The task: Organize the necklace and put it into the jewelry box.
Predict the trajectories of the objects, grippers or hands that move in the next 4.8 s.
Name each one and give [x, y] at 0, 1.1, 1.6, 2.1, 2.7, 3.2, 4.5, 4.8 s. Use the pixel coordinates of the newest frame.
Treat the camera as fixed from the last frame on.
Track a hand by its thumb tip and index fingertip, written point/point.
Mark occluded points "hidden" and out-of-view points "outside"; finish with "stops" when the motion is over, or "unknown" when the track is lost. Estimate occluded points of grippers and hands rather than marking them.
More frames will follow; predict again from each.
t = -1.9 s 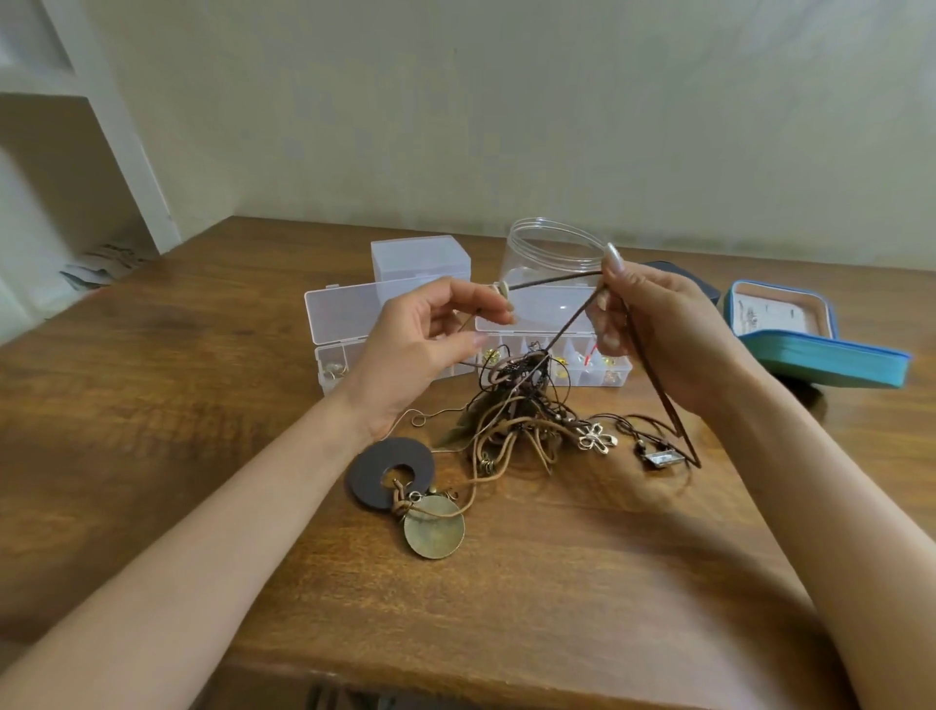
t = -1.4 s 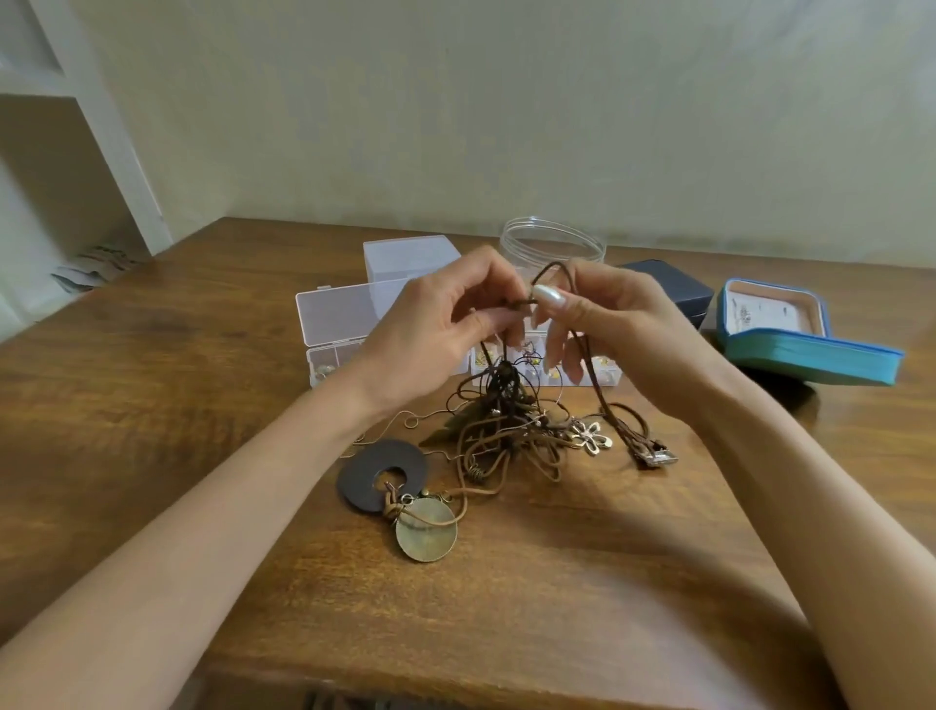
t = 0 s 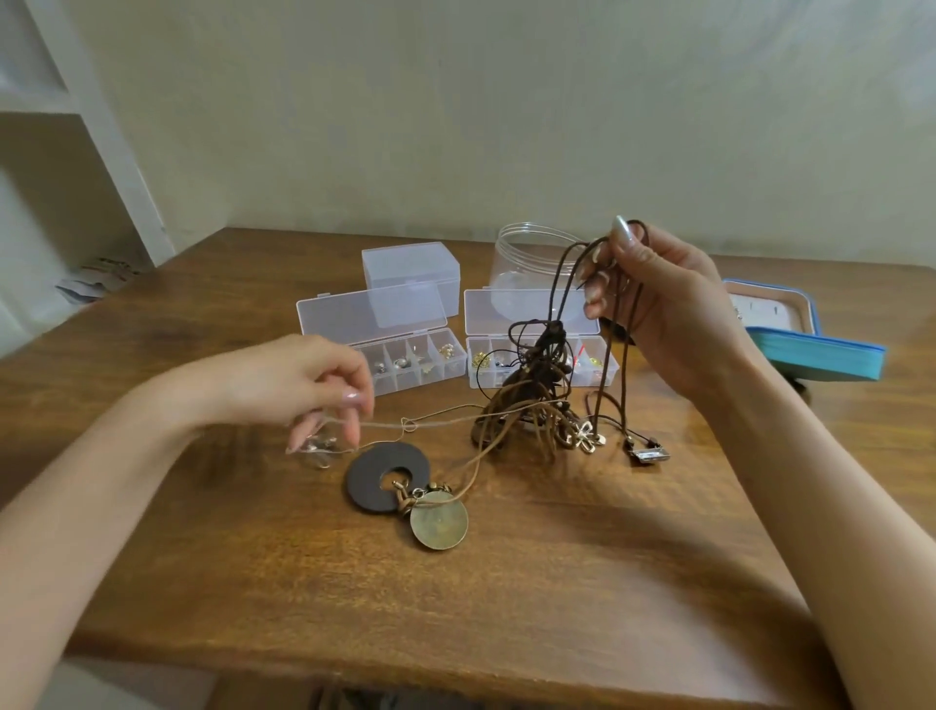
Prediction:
tangled bunch of brown cord necklaces with pendants: [534, 384] [509, 366] [505, 341] [502, 246] [485, 100] [455, 72] [475, 135] [449, 120]
thin silver chain necklace with pendant: [366, 427] [364, 484] stops
left hand: [372, 397]/[371, 414] [575, 444]/[513, 330] [540, 348]/[528, 335] [490, 256]/[492, 254] [474, 122]/[454, 117] [449, 89]/[440, 125] [486, 148]/[482, 178] [464, 135]/[465, 166]
right hand: [610, 236]/[601, 263] [568, 219]/[561, 248] [604, 205]/[595, 230] [753, 139]/[726, 178] [633, 249]/[659, 224] [634, 254]/[622, 256] [454, 408]/[457, 398] [500, 384]/[488, 378]

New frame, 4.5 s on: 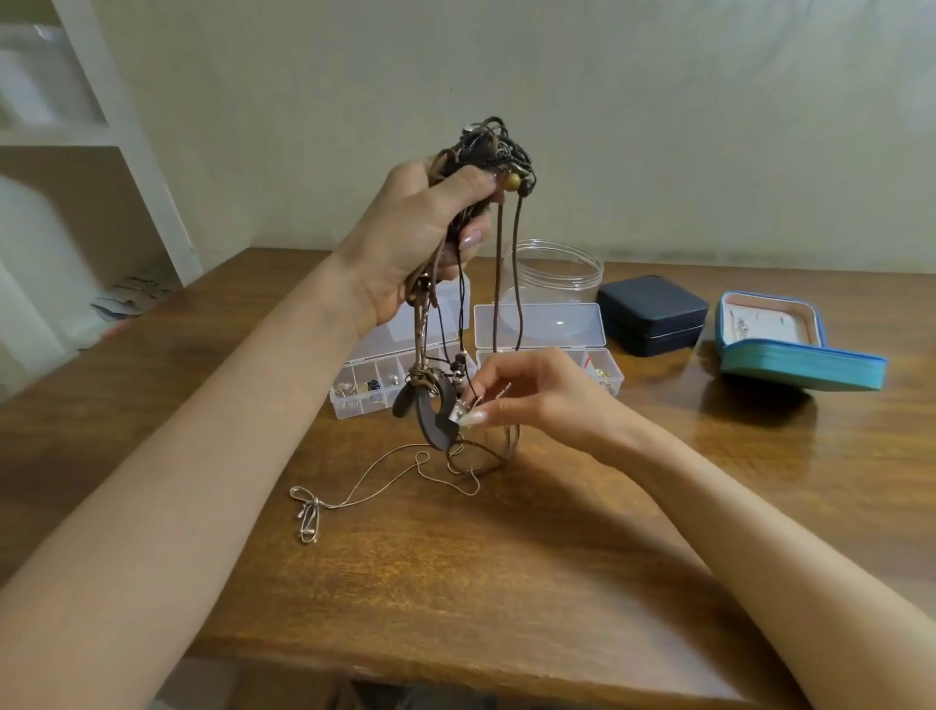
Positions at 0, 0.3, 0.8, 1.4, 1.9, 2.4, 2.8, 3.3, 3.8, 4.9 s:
tangled bunch of brown cord necklaces with pendants: [480, 168] [456, 155] [453, 151] [581, 316] [561, 439] [555, 467] [527, 447] [570, 436] stops
thin silver chain necklace with pendant: [373, 476] [373, 476] [373, 476] [373, 476] [417, 488] [401, 477] [412, 481] [483, 477] [453, 479] [438, 312]
left hand: [491, 177]/[487, 205] [470, 166]/[471, 194] [469, 158]/[468, 182] [569, 328]/[568, 316] [405, 504]/[389, 458] [438, 391]/[418, 396] [405, 480]/[393, 478] [491, 472]/[469, 452] [447, 471]/[426, 426] [402, 301]/[415, 325]
right hand: [463, 418]/[466, 408] [508, 395]/[495, 389] [524, 406]/[498, 398] [573, 378]/[571, 372] [598, 438]/[577, 428] [461, 456]/[445, 420] [481, 492]/[489, 485] [585, 330]/[590, 337] [505, 393]/[491, 380] [491, 334]/[494, 332]

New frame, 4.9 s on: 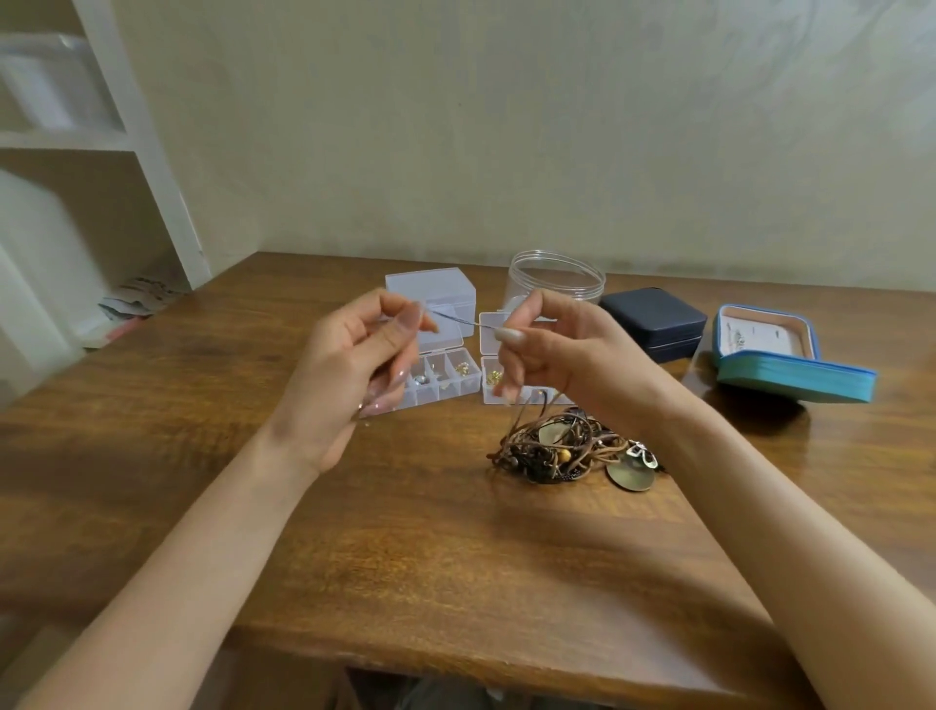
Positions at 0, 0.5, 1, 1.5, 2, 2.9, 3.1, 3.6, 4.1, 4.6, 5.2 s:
thin silver chain necklace with pendant: [453, 319] [355, 294] [198, 295] [546, 286] [805, 223] [813, 367] [809, 368] [827, 351] [819, 344] [819, 393] [816, 372]
left hand: [418, 308]/[429, 330] [138, 228]/[165, 242] [173, 215]/[205, 227] [526, 276]/[527, 299] [784, 295]/[777, 307] [789, 437]/[759, 445] [783, 447]/[777, 444] [801, 379]/[802, 363] [768, 416]/[764, 434] [806, 381]/[802, 362] [776, 383]/[781, 383]
right hand: [501, 341]/[503, 339] [508, 359]/[491, 357] [535, 376]/[526, 373] [556, 314]/[540, 329] [847, 116]/[813, 157] [852, 277]/[831, 309] [838, 294]/[820, 322] [798, 342]/[795, 363] [876, 256]/[858, 283] [812, 368]/[807, 363] [855, 329]/[822, 345]

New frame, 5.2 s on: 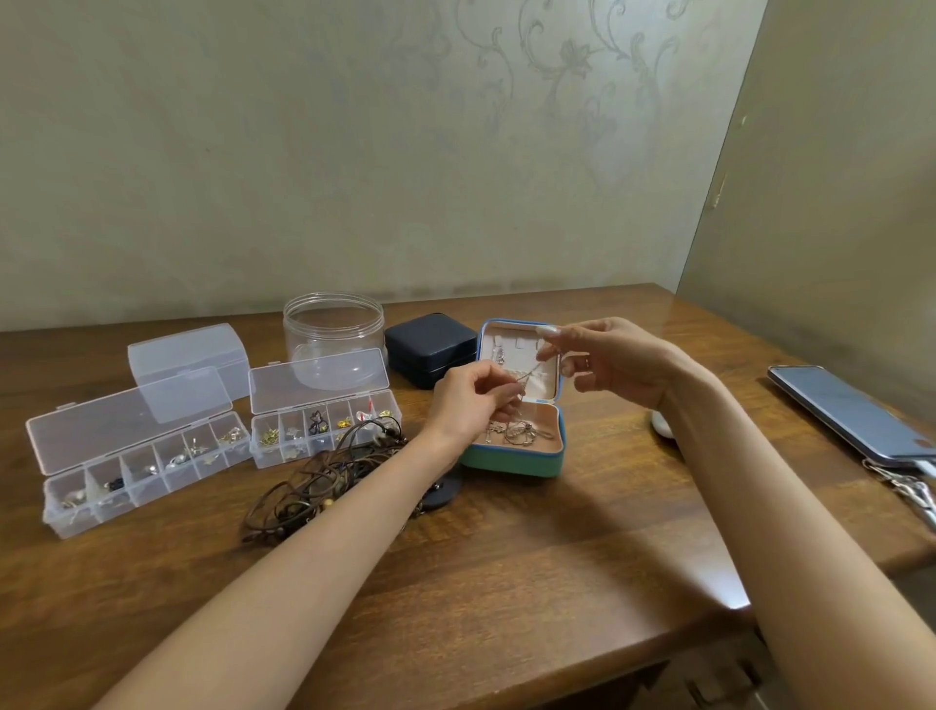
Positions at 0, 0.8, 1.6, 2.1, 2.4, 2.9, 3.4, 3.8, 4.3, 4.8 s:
thin silver chain necklace with pendant: [529, 375] [520, 414] [536, 461] [540, 464] [539, 464] [536, 468] [534, 468] [537, 477] [527, 442] [527, 442]
teal jewelry box with blue trim: [516, 429] [516, 429] [540, 464] [543, 466] [543, 468] [542, 474] [536, 469] [533, 462] [532, 456] [522, 433]
left hand: [519, 386]/[521, 386] [527, 377]/[519, 373] [530, 371]/[517, 352] [525, 353]/[523, 347] [524, 352]/[520, 348] [543, 368]/[523, 352] [555, 364]/[535, 341] [523, 337]/[544, 330] [532, 342]/[514, 316] [497, 435]/[517, 445]
right hand: [543, 336]/[534, 351] [543, 415]/[535, 408] [525, 346]/[526, 344] [524, 341]/[534, 347] [536, 348]/[543, 353] [559, 399]/[553, 405] [562, 426]/[558, 420] [549, 466]/[537, 462] [552, 515]/[549, 483] [543, 479]/[529, 435]

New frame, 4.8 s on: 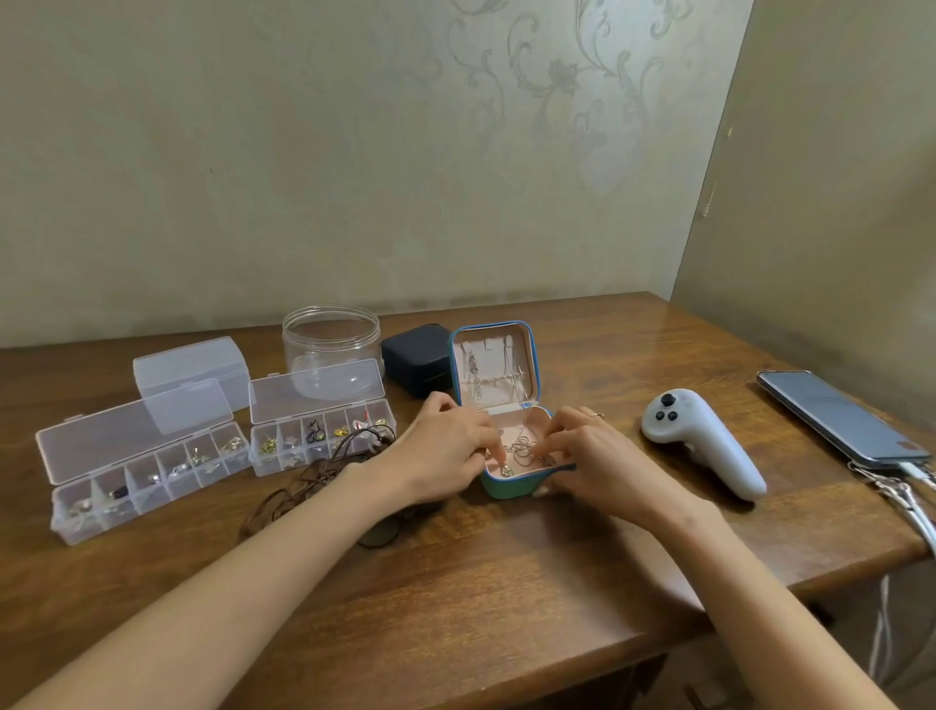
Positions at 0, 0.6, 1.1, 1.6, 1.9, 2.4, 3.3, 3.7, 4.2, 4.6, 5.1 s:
tangled bunch of brown cord necklaces with pendants: [325, 480] [325, 480] [325, 480] [325, 480] [233, 498] [186, 550] [214, 539] [226, 537] [169, 531] [183, 511] [162, 512]
teal jewelry box with blue trim: [512, 439] [512, 424] [484, 422] stops
left hand: [489, 441]/[509, 451] [501, 455]/[510, 435] [417, 435]/[430, 412] [266, 439]/[262, 431] [302, 537]/[306, 514] [273, 459]/[251, 479] [292, 470]/[303, 482] [281, 462]/[286, 466] [260, 429]/[263, 427] [300, 510]/[298, 454] [262, 427]/[297, 428]
right hand: [534, 484]/[521, 442] [503, 472]/[510, 406] [426, 447]/[430, 408] [347, 425]/[323, 431] [376, 434]/[353, 417] [350, 448]/[348, 446] [404, 323]/[406, 330] [417, 333]/[421, 336] [304, 434]/[310, 428] [287, 412]/[292, 425] [290, 429]/[263, 422]

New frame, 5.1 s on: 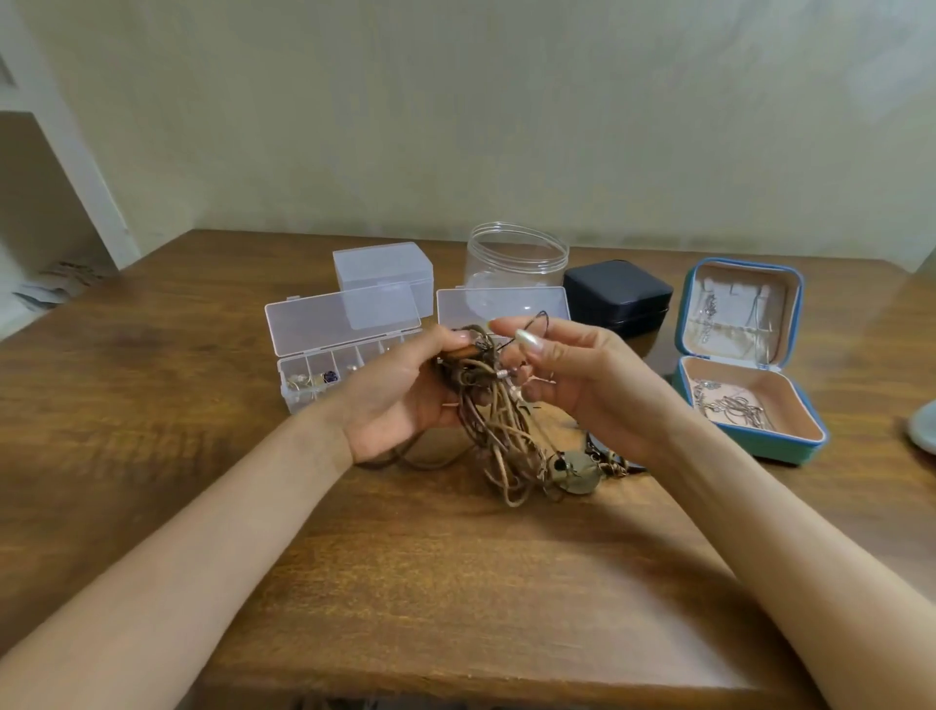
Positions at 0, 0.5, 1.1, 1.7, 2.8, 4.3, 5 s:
tangled bunch of brown cord necklaces with pendants: [494, 410] [485, 394] [463, 402] [440, 400] [443, 403] [443, 421] [458, 427]
left hand: [483, 338]/[507, 346] [461, 371]/[482, 347] [464, 363]/[469, 343] [407, 278]/[468, 348] [458, 342]/[463, 340] [472, 370]/[476, 357] [484, 407]/[474, 375]
right hand: [520, 346]/[491, 333] [508, 356]/[500, 349] [544, 303]/[499, 305] [511, 361]/[512, 381] [569, 302]/[547, 324] [607, 280]/[593, 298] [609, 262]/[592, 282]

